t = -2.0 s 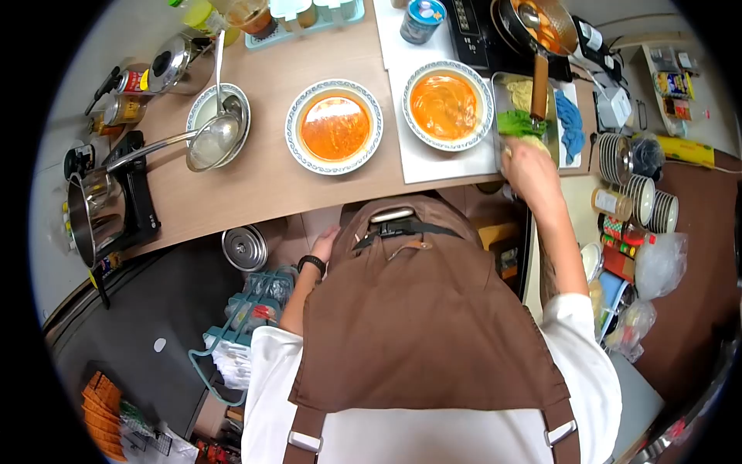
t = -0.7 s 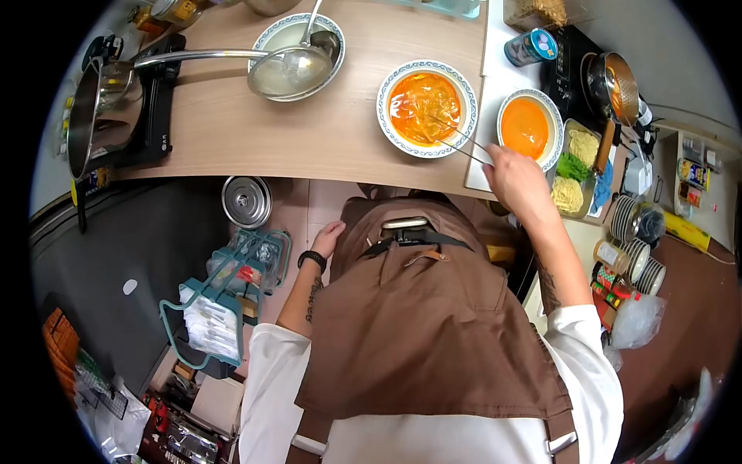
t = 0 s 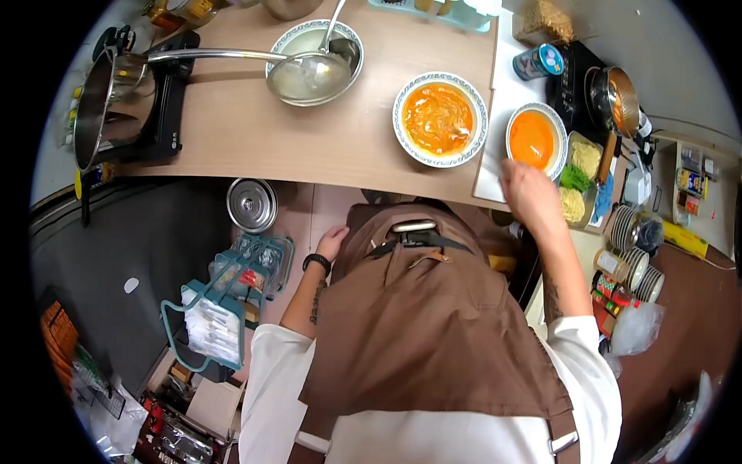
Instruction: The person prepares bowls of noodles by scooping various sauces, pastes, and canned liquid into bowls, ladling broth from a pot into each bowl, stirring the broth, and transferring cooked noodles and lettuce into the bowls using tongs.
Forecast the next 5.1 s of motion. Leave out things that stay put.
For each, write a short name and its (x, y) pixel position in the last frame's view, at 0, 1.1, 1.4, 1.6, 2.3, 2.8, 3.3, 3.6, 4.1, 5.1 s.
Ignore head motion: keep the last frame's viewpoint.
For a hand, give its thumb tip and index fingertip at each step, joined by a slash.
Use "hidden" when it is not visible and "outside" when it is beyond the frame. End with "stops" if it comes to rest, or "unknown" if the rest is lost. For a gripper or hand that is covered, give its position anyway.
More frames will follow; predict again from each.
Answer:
metal tongs: (482, 155) (488, 148) (479, 158) (483, 155) (479, 155) (473, 146) (471, 137) (488, 145) (568, 223) (607, 268)
rectangular steel tray: (577, 179) (577, 179) (577, 179) (577, 179) (577, 179) (577, 179) (577, 179) (577, 179) (577, 179) (556, 234)
portion of yellow noodles: (570, 204) (570, 204) (570, 204) (570, 204) (570, 204) (570, 204) (570, 204) (570, 204) (570, 204) (546, 261)
portion of yellow noodles: (586, 158) (586, 158) (586, 158) (586, 158) (586, 158) (586, 158) (586, 158) (586, 158) (586, 158) (571, 202)
green lettuce leaves: (575, 179) (575, 179) (575, 179) (575, 179) (575, 179) (575, 179) (575, 179) (575, 179) (575, 179) (556, 232)
left hand: (346, 227)/(347, 226) (350, 226)/(354, 226) (350, 224)/(353, 223) (352, 225)/(356, 224) (349, 226)/(352, 225) (349, 226)/(350, 225) (348, 228)/(345, 226) (366, 223)/(363, 218) (527, 235)/(523, 217) (530, 263)/(529, 235)
right hand: (500, 173)/(505, 164) (503, 169)/(509, 161) (501, 169)/(507, 165) (502, 167)/(508, 165) (505, 174)/(508, 172) (494, 169)/(500, 164) (495, 165)/(503, 161) (511, 183)/(518, 169) (575, 255)/(579, 238) (625, 285)/(621, 274)

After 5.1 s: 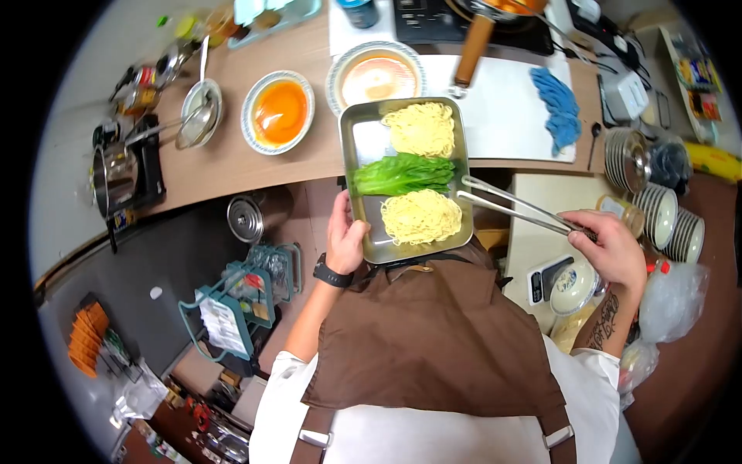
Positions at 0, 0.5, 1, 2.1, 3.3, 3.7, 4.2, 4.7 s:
metal tongs: (527, 211) (300, 153) (254, 135) (269, 100) (355, 84) (398, 98) (390, 102) (384, 101)
rectangular steel tray: (406, 177) (215, 142) (192, 144) (190, 180) (267, 109) (243, 110) (185, 121) (172, 137)
portion of yellow noodles: (421, 217) (276, 153) (259, 139) (269, 112) hidden hidden (287, 111) (287, 111)
portion of yellow noodles: (421, 129) (220, 88) (189, 104) (181, 147) (344, 60) (392, 80) (390, 85) (381, 83)
green lettuce leaves: (403, 175) (214, 138) (190, 142) (188, 179) (266, 106) (242, 109) (184, 118) (173, 134)
left hand: (364, 222)/(361, 189) (207, 193)/(199, 171) (191, 186)/(184, 173) (194, 224)/(186, 209) (233, 152)/(234, 125) (216, 156)/(217, 134) (168, 177)/(166, 158) (161, 190)/(161, 174)
right hand: (576, 236)/(568, 218) (328, 157)/(335, 155) (273, 124)/(277, 129) (279, 87)/(294, 78) (372, 117)/(366, 121) (416, 131)/(414, 135) (410, 121)/(424, 119) (410, 123)/(424, 112)

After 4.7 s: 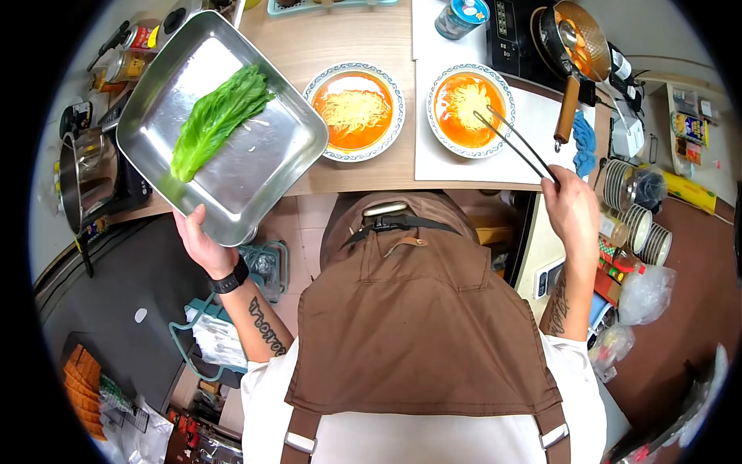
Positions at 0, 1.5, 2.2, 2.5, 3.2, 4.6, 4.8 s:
metal tongs: (519, 147) (492, 141) (547, 149) (530, 149) (512, 148) (505, 126) (520, 131)
rectangular steel tray: (221, 126) (247, 127) (257, 124) (255, 126) (261, 125) (258, 127) (250, 131)
portion of yellow noodles: (471, 106) (469, 109) (492, 109) (475, 110) (470, 114) (472, 112) (475, 110)
green lettuce leaves: (220, 121) (246, 119) (256, 117) (254, 119) (260, 118) (258, 119) (251, 123)
left hand: (194, 207)/(186, 181) (217, 206)/(203, 175) (224, 203)/(210, 170) (222, 204)/(210, 174) (229, 205)/(215, 172) (225, 203)/(218, 175) (221, 207)/(215, 181)
right hand: (549, 180)/(554, 170) (513, 167)/(515, 158) (567, 179)/(568, 170) (564, 186)/(567, 177) (542, 180)/(543, 168) (536, 157)/(538, 154) (546, 164)/(549, 159)

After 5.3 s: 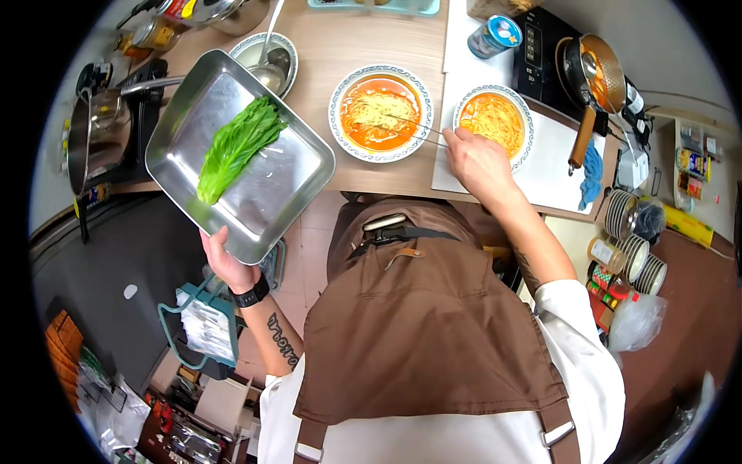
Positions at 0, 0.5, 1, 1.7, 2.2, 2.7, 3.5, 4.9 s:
metal tongs: (422, 131) (443, 113) (464, 119) (443, 118) (444, 115) (412, 123) (429, 135) (346, 148)
rectangular steel tray: (240, 154) (238, 159) (238, 160) (237, 161) (238, 163) (236, 163) (236, 163) (285, 168)
portion of yellow noodles: (379, 110) (372, 106) (370, 102) (363, 107) (361, 111) (372, 110) (366, 113) (333, 116)
green lettuce leaves: (240, 146) (236, 151) (236, 153) (235, 154) (235, 156) (233, 156) (232, 156) (272, 170)
left hand: (216, 227)/(211, 204) (221, 230)/(211, 204) (220, 231)/(211, 206) (220, 233)/(210, 206) (220, 234)/(211, 208) (218, 236)/(210, 209) (221, 239)/(209, 211) (256, 229)/(245, 198)
right hand: (460, 150)/(456, 145) (487, 136)/(484, 128) (515, 144)/(514, 132) (495, 144)/(490, 135) (489, 141)/(488, 129) (454, 138)/(459, 135) (469, 138)/(469, 135) (432, 153)/(414, 137)

